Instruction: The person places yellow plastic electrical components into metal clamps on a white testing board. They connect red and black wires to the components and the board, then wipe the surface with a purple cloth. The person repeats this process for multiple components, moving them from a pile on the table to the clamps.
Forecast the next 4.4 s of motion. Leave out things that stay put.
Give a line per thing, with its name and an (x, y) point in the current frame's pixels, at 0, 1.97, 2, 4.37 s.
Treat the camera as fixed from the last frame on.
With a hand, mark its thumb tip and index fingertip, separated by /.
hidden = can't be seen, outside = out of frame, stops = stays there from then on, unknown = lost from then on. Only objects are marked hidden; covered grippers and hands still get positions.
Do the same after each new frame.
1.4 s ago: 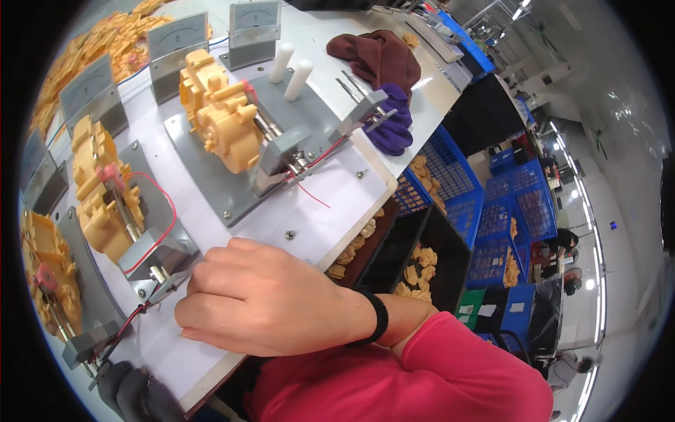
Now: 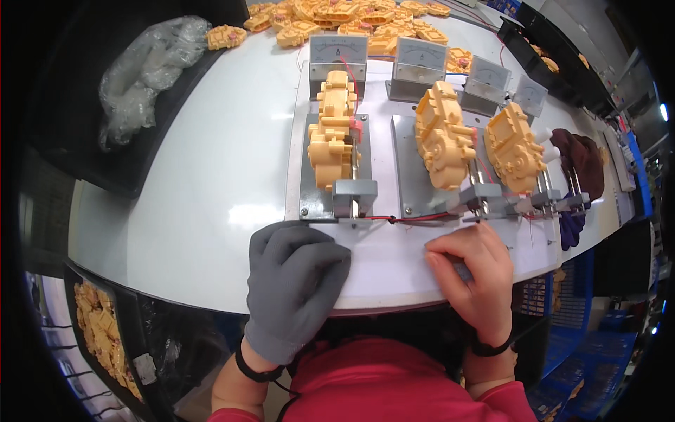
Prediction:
yellow plastic gearbox: (333, 131) (319, 105) (320, 106) (324, 134)
left hand: (336, 265)/(339, 252) (347, 80)/(317, 52) (352, 81)/(318, 54) (208, 253)/(203, 240)
right hand: (429, 256)/(438, 249) (318, 253)/(336, 207) (320, 252)/(338, 207) (309, 280)/(321, 277)

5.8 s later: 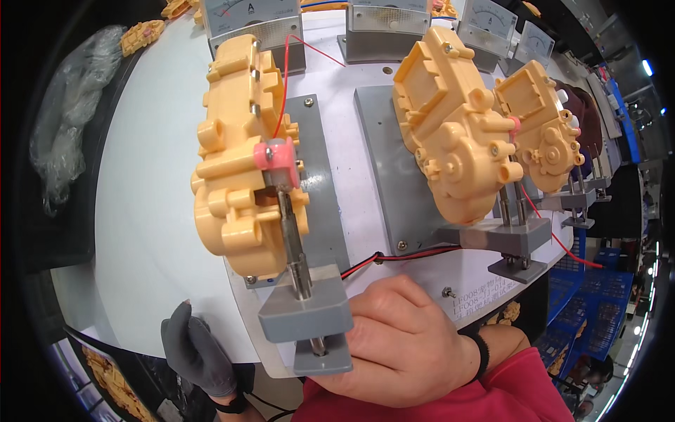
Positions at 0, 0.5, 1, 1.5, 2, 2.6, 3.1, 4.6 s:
yellow plastic gearbox: (243, 158) (243, 158) (243, 158) (246, 84) (53, 215) hidden hidden hidden
left hand: (189, 324)/(184, 303) (190, 321)/(186, 303) (172, 325)/(174, 290) (300, 107)/(235, 60) unknown
right hand: (328, 370)/(313, 352) (336, 362)/(316, 347) (329, 336)/(347, 317) (306, 358)/(294, 326) (344, 289)/(340, 237) (424, 257)/(432, 199) (475, 239)/(474, 234) (448, 281)/(458, 270)

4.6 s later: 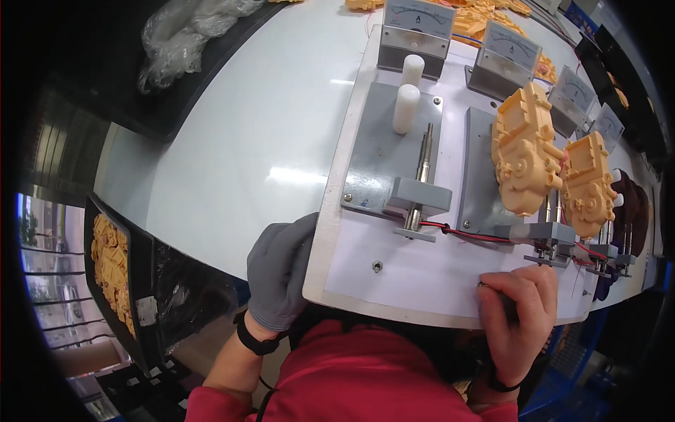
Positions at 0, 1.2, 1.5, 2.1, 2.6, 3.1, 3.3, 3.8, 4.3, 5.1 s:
left hand: (309, 244)/(315, 217) (323, 242)/(325, 214) stops
right hand: (476, 293)/(489, 281) (501, 286)/(503, 281) (501, 286)/(503, 281) unknown

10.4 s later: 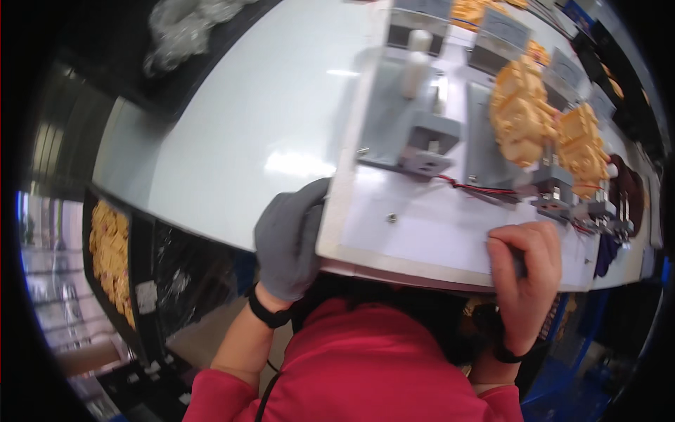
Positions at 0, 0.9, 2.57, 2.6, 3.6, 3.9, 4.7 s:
left hand: (316, 210)/(325, 184) (306, 196)/(306, 160) (349, 215)/(344, 186) (349, 214)/(344, 186) (300, 217)/(312, 190) stops
right hand: (491, 243)/(500, 238) (469, 233)/(487, 238) (508, 234)/(508, 230) (508, 234)/(509, 230) (483, 246)/(496, 241) stops

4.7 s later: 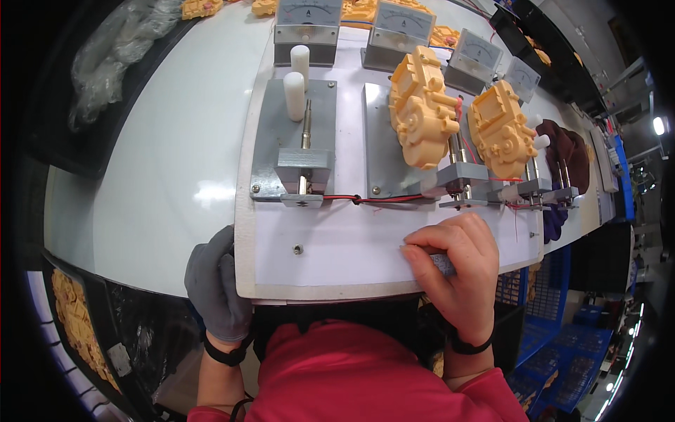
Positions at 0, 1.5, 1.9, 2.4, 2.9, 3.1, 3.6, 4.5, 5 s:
left hand: (225, 256)/(227, 229) (228, 253)/(232, 226) (231, 247)/(233, 221) (225, 241)/(218, 205) (237, 260)/(211, 206) (233, 253)/(204, 213) (242, 257)/(221, 226) (220, 264)/(204, 207) (349, 110)/(415, 69)
right hand: (412, 248)/(421, 242) (411, 245)/(422, 241) (412, 240)/(423, 238) (404, 233)/(414, 231) (409, 236)/(420, 235) (407, 249)/(417, 244) (406, 256)/(416, 248) (398, 253)/(439, 213) (386, 219)/(420, 154)

